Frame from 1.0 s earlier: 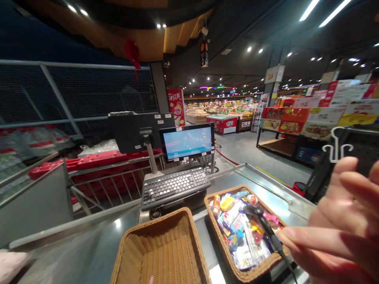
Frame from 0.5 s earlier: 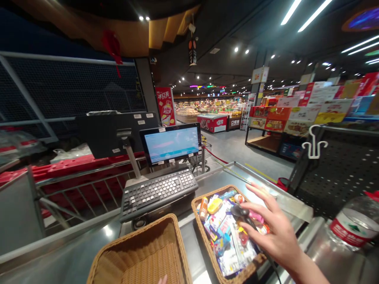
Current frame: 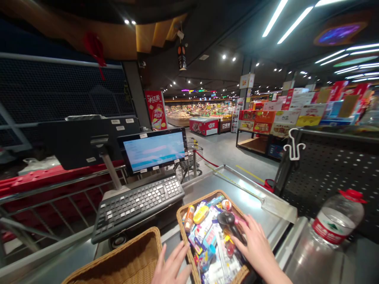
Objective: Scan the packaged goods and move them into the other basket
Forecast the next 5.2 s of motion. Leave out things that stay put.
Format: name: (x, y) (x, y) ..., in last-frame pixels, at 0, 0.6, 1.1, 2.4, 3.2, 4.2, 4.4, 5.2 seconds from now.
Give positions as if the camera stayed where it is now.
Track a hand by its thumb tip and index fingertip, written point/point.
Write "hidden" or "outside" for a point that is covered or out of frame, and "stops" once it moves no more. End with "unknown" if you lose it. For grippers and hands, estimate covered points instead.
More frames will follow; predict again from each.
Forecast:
black barcode scanner: (226, 220) (226, 219) (227, 208) hidden (166, 263) outside (182, 268) (215, 212)
flat yellow container: (201, 214) (203, 212) (200, 208) (163, 216) (126, 263) outside outside outside
left hand: (188, 274)/(191, 263) (200, 222)/(199, 216) (195, 214)/(197, 211) (155, 223)/(159, 218) (118, 271)/(127, 260) outside unknown
right hand: (234, 236)/(237, 220) (234, 234)/(231, 221) (230, 222)/(228, 216) unknown

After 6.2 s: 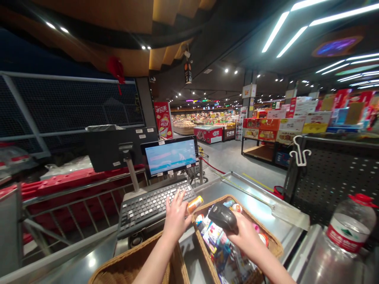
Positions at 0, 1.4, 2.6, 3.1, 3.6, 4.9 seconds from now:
black barcode scanner: (223, 218) (194, 247) (197, 261) (241, 225) (246, 212) (234, 208)
small orange bottle: (194, 204) (165, 242) outside hidden hidden hidden
slim white box with blue end: (207, 218) (207, 218) (207, 218) (207, 218) (214, 209) (208, 204)
left hand: (188, 214)/(189, 208) (153, 259)/(158, 246) outside (213, 248)/(210, 234) (216, 223)/(217, 222) (203, 212)/(201, 212)
right hand: (230, 232)/(222, 216) (204, 261)/(192, 243) (207, 278)/(194, 258) (246, 242)/(239, 224) (249, 225)/(243, 213) (238, 220)/(232, 209)

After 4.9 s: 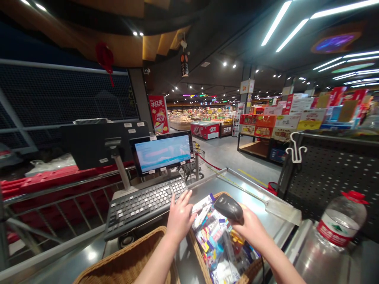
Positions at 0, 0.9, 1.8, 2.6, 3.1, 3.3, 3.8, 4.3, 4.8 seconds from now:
black barcode scanner: (229, 208) (211, 219) (197, 231) (164, 275) (164, 277) (180, 265) (220, 217) (224, 202) (224, 201)
slim white box with blue end: (202, 204) (184, 204) (170, 216) (138, 282) outside outside stops
slim white box with blue end: hidden hidden hidden (205, 216) (205, 216) (205, 216) (205, 216) (204, 211) (201, 192)
left hand: (196, 213)/(194, 212) (176, 214)/(176, 214) (161, 227)/(161, 226) outside outside outside (199, 221)/(197, 218) (202, 219)/(200, 220) (194, 200)/(194, 198)
right hand: (233, 221)/(226, 209) (220, 234)/(209, 217) (204, 247)/(193, 228) outside/(164, 276) outside (192, 283)/(181, 271) (227, 233)/(219, 222) (229, 213)/(224, 209) (229, 214)/(222, 204)

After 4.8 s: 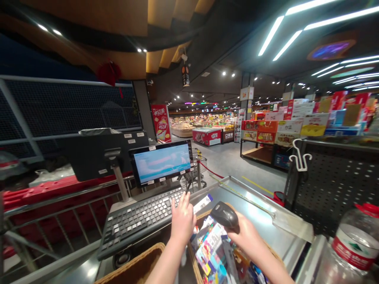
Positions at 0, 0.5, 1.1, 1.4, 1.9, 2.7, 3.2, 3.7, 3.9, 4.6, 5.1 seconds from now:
black barcode scanner: (225, 216) (217, 225) (207, 233) (198, 239) (174, 261) outside (204, 264) (237, 229) (235, 225) (235, 219) (222, 215)
slim white box with blue end: (201, 204) (193, 204) (184, 211) (175, 218) (149, 251) outside hidden hidden hidden hidden hidden
pink and blue flat packet: (213, 245) (213, 245) (213, 245) (213, 245) (213, 245) (213, 245) (213, 245) (213, 245) (213, 235) (210, 225) (193, 217)
left hand: (193, 214)/(194, 212) (182, 215)/(184, 211) (172, 223)/(174, 221) (162, 231)/(164, 229) (130, 272)/(133, 270) outside (177, 270)/(182, 257) (204, 242)/(205, 242) (211, 250)/(209, 240) (202, 243)/(203, 223) (184, 233)/(183, 213)
right hand: (231, 231)/(223, 219) (226, 242)/(219, 236) (216, 253)/(207, 241) (207, 259)/(200, 250) (183, 282)/(175, 267) outside outside/(202, 254) (244, 248)/(235, 225) (242, 242)/(234, 221) (240, 235)/(234, 218) (229, 230)/(220, 213)

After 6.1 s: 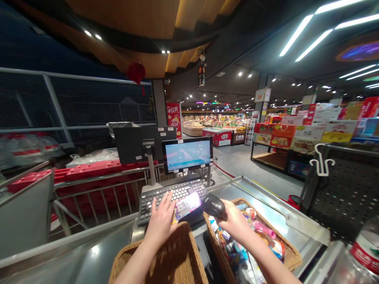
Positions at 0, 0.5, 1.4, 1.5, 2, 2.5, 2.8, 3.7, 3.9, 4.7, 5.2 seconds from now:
black barcode scanner: (214, 207) (206, 215) (196, 236) (196, 237) (230, 215) (263, 208) (265, 205) (260, 203) (259, 203) (269, 197) (240, 201)
pink and blue flat packet: (187, 205) (179, 212) (168, 274) (167, 278) outside stops
slim white box with blue end: hidden hidden (249, 240) (249, 240) (249, 240) (249, 240) (253, 235) (253, 242) (264, 257) (237, 199) (211, 190)
left hand: (175, 218)/(178, 203) (164, 227)/(169, 210) outside/(159, 270) outside/(159, 271) (192, 253)/(196, 242) (255, 243)/(249, 241) (262, 247)/(258, 234) (254, 247)/(252, 235) (260, 263)/(256, 249) (229, 205)/(228, 203) (201, 195)/(201, 192)
right hand: (221, 218)/(213, 206) (215, 227)/(207, 218) (206, 248)/(201, 245) (206, 250)/(200, 247) (238, 229)/(232, 222) (268, 220)/(263, 213) (272, 218)/(265, 210) (267, 215)/(260, 208) (266, 214)/(258, 205) (271, 207)/(266, 197) (247, 212)/(237, 198)

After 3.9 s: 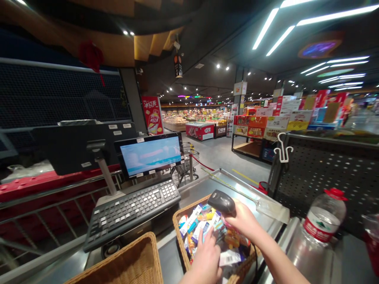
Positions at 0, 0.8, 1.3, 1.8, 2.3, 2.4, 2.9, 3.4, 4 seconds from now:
black barcode scanner: (222, 204) (231, 195) (199, 207) (183, 217) (166, 232) (162, 236) (143, 261) (141, 271) (197, 217)
slim white box with blue end: (229, 257) (202, 202) (172, 196) (155, 201) (138, 222) (134, 227) (117, 271) outside outside
left hand: (223, 267)/(222, 250) (191, 210)/(191, 208) (158, 205)/(161, 200) (139, 213)/(141, 210) unknown
right hand: (228, 215)/(222, 206) (232, 207)/(229, 196) (205, 218)/(197, 204) (191, 229)/(180, 214) (177, 247)/(165, 235) (173, 250)/(161, 239) (154, 275)/(144, 268) outside/(143, 278) (202, 231)/(197, 226)

